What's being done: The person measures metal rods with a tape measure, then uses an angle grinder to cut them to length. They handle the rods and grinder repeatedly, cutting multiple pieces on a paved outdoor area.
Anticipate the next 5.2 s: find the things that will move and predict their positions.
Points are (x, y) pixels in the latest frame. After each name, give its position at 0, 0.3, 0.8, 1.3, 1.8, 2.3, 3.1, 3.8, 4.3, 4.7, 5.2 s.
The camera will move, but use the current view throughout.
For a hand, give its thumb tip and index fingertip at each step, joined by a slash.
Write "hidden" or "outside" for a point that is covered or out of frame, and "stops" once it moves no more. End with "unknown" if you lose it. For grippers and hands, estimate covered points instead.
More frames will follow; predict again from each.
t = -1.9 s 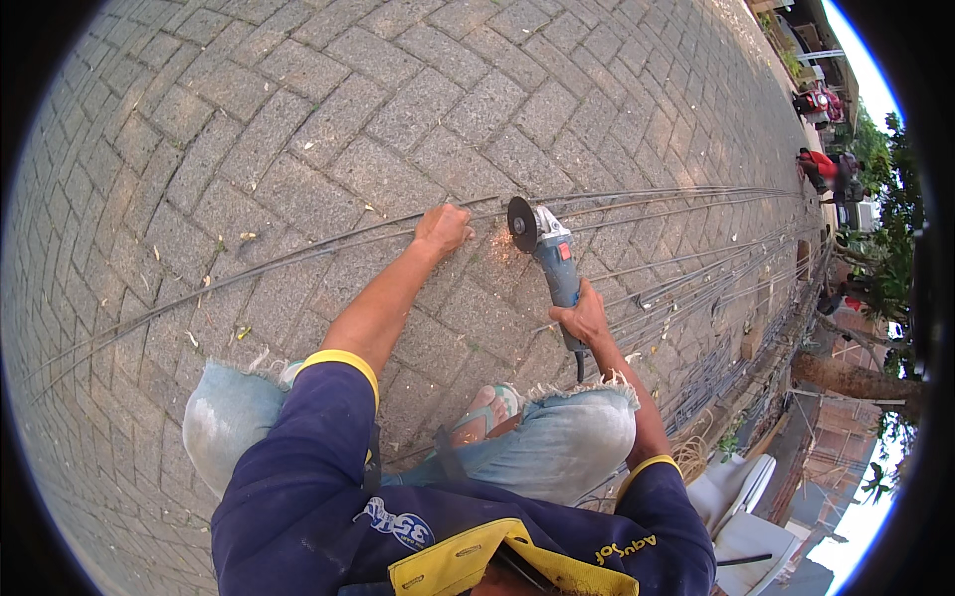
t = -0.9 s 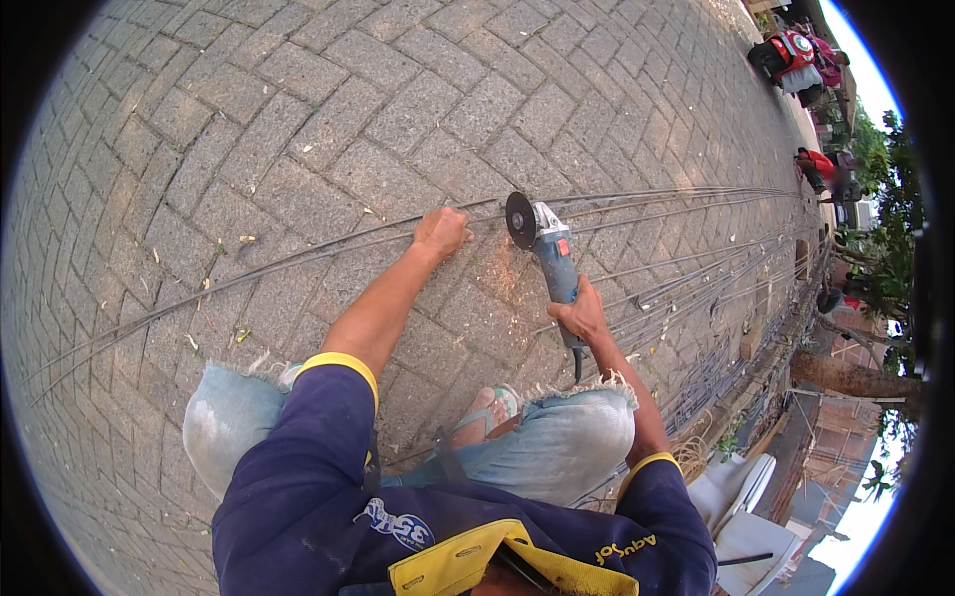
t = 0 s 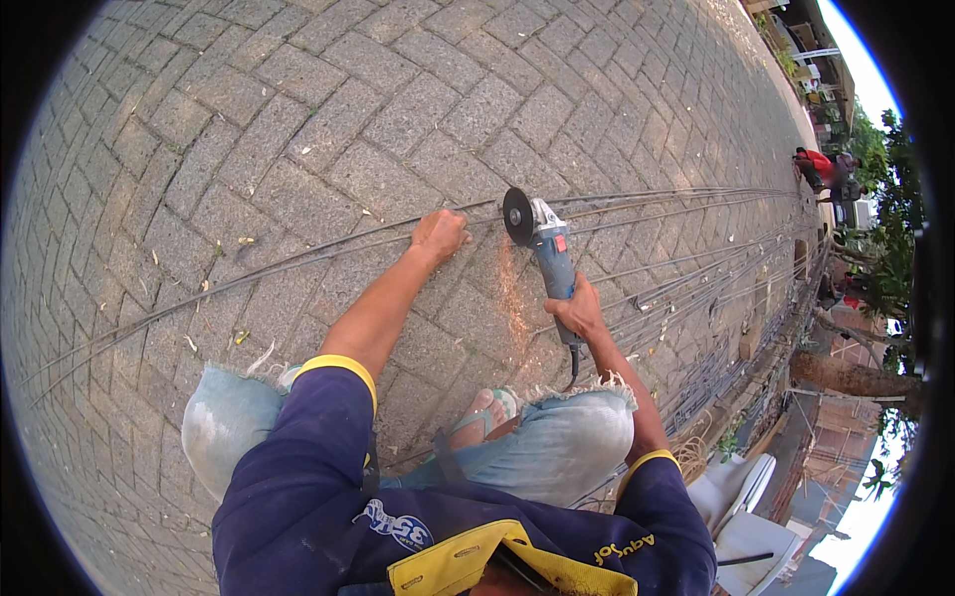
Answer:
blue angle grinder: (551, 252) (549, 249) (551, 251) (551, 252) (550, 253) (550, 257) (569, 230) (573, 255) (649, 386) (632, 417) (619, 422)
left hand: (469, 238)/(458, 230) (468, 238)/(459, 230) (469, 238)/(457, 230) (469, 238)/(457, 229) (469, 238)/(456, 230) (470, 238)/(457, 229) (539, 255)/(537, 257) (551, 278)/(539, 276) (448, 189)/(438, 181) (376, 124)/(366, 117) (346, 116)/(337, 105)
right hand: (550, 304)/(569, 286) (549, 302)/(569, 285) (550, 303)/(570, 284) (548, 304)/(569, 286) (548, 305)/(569, 287) (549, 309)/(571, 291) (545, 279)/(574, 269) (543, 301)/(561, 287) (626, 402)/(623, 393) (619, 422)/(612, 418) (601, 427)/(597, 423)

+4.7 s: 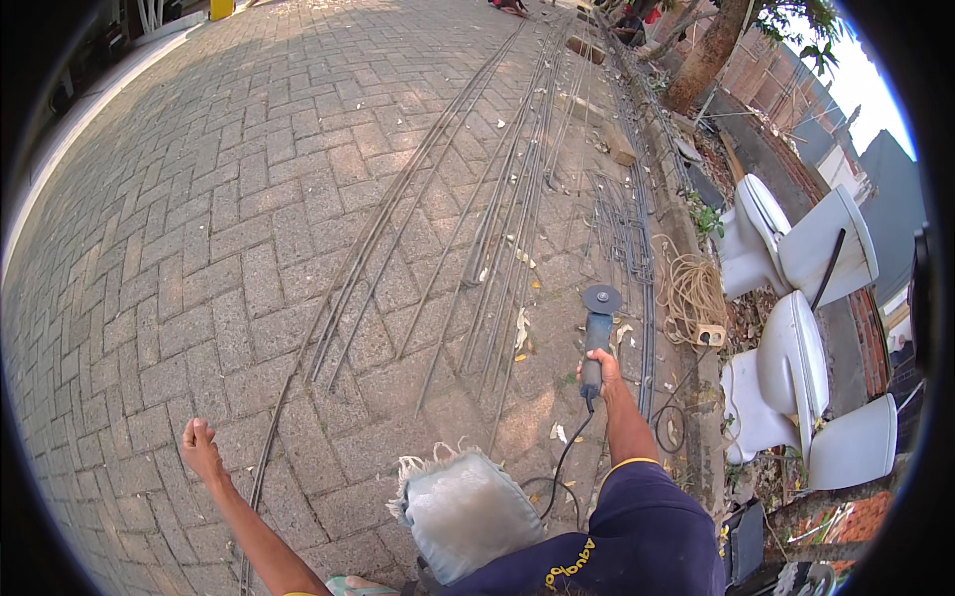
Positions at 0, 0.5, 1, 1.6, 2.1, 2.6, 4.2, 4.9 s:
blue angle grinder: (597, 334) (598, 346) (603, 351) (605, 353) stops
left hand: (196, 419)/(194, 418) (184, 432)/(177, 428) (183, 434)/(176, 426) (188, 421)/(185, 412) (208, 416)/(203, 407) (182, 396)/(177, 387) (334, 341)/(328, 336) (354, 335)/(347, 334)
right hand: (590, 353)/(585, 356) (588, 369)/(585, 369) (599, 372)/(607, 369) (568, 368)/(577, 361) (593, 380)/(615, 373) (592, 390)/(617, 376) (492, 392)/(500, 369) (484, 418)/(483, 396)

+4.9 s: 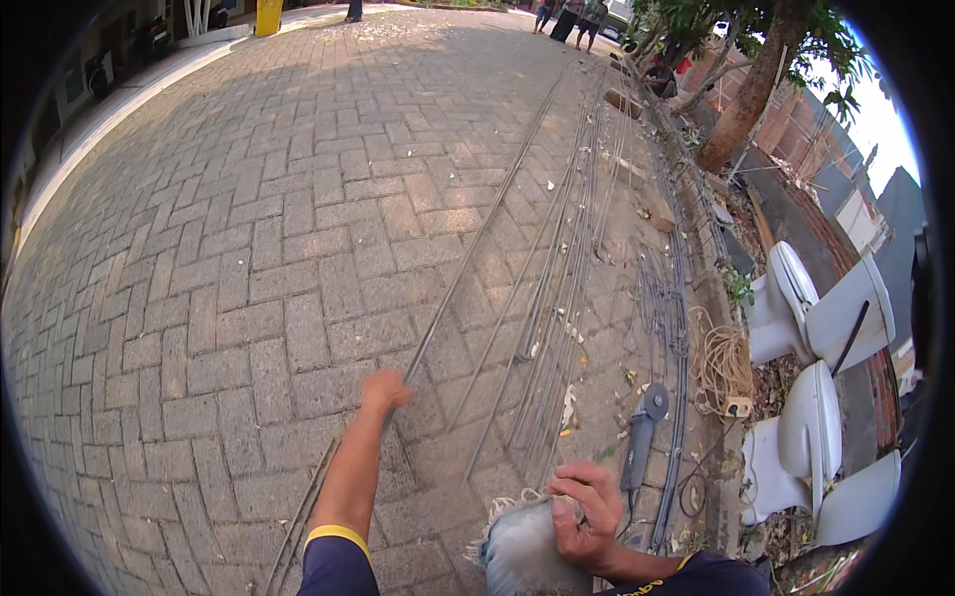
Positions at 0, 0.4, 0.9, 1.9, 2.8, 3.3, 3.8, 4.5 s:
bundle of long metal rods: (489, 216) (503, 188) (543, 127) (497, 32) (465, 38) (410, 10) (409, 47) (443, 55)
left hand: (401, 394)/(392, 391) (421, 373)/(409, 394) (468, 319)/(449, 331) (280, 155)/(268, 178) (259, 174)/(250, 206) (184, 70)/(168, 98) (206, 194)/(199, 220) (233, 199)/(219, 242)
right hand: (557, 503)/(559, 484) (564, 502)/(564, 494) (599, 561)/(605, 550) (608, 570)/(611, 573) (426, 573)/(453, 582) (416, 112)/(415, 130) outside (466, 416)/(469, 425)

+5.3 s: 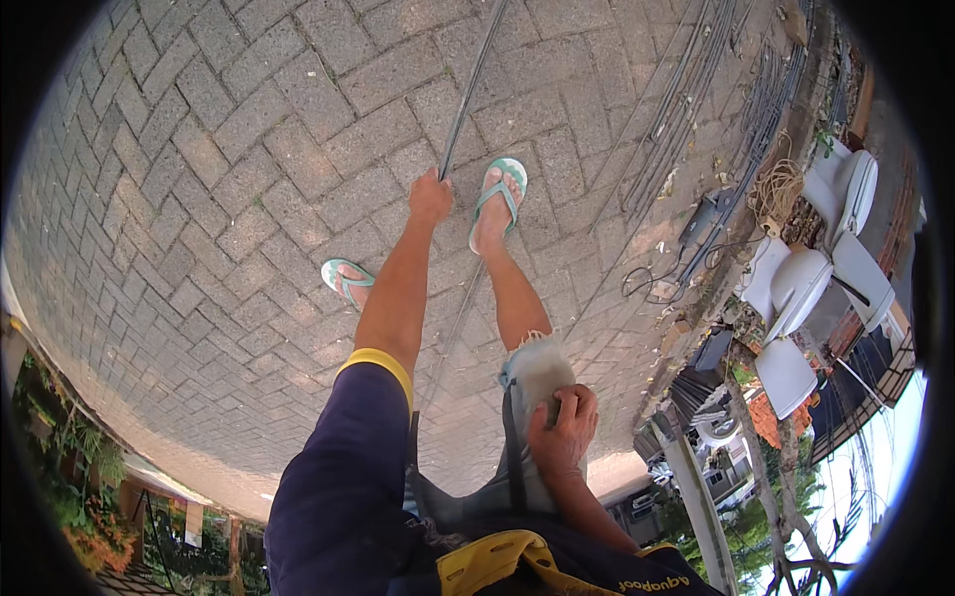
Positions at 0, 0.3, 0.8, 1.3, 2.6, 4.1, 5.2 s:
bundle of long metal rods: (486, 45) (482, 41) outside stops
bundle of shorter metal rod offcuts: (452, 335) (452, 335) (452, 335) (452, 335) (439, 401) (705, 562) (638, 331)
left hand: (450, 182)/(437, 178) (443, 202)/(422, 184) (247, 296)/(245, 283) (285, 365)/(271, 346) (389, 465)/(396, 433) outside (718, 443)/(713, 369)
right hand: (543, 408)/(559, 393) (529, 408)/(547, 393) (439, 410)/(454, 400) (421, 382)/(424, 376) (450, 462)/(451, 460) (517, 539)/(498, 518) (488, 540)/(469, 522)

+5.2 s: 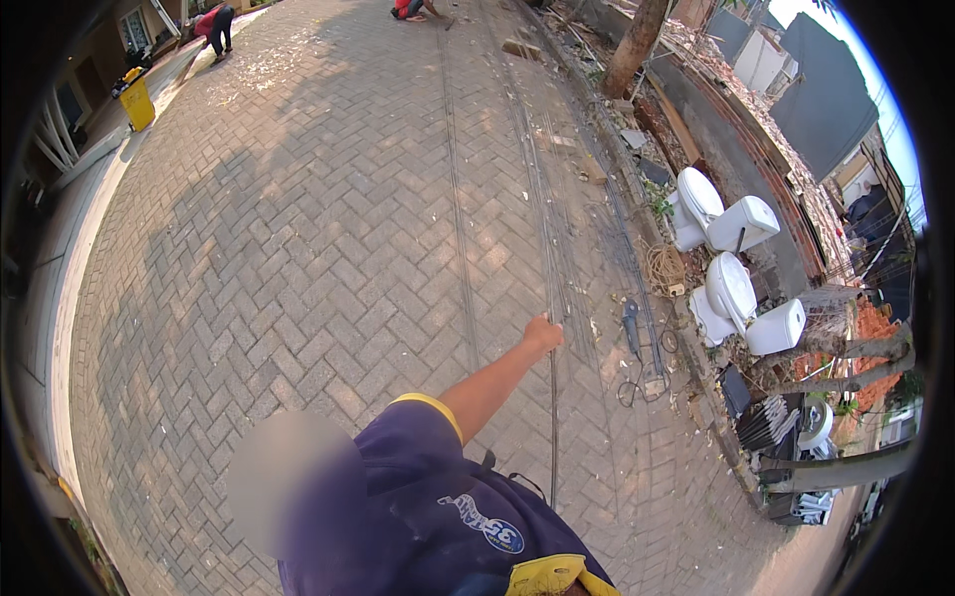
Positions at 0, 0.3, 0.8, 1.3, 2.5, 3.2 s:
bundle of shorter metal rod offcuts: (554, 350) (577, 356) stops
left hand: (560, 327)/(551, 323) (484, 335)/(484, 340) (360, 331)/(364, 332) (283, 305)/(285, 311) (337, 127)/(335, 130) (385, 73)/(381, 77)
right hand: (596, 528)/(583, 541) (540, 490)/(532, 508) (519, 415)/(516, 440) (485, 292)/(485, 316) (448, 136)/(450, 153) (473, 86)/(475, 95)

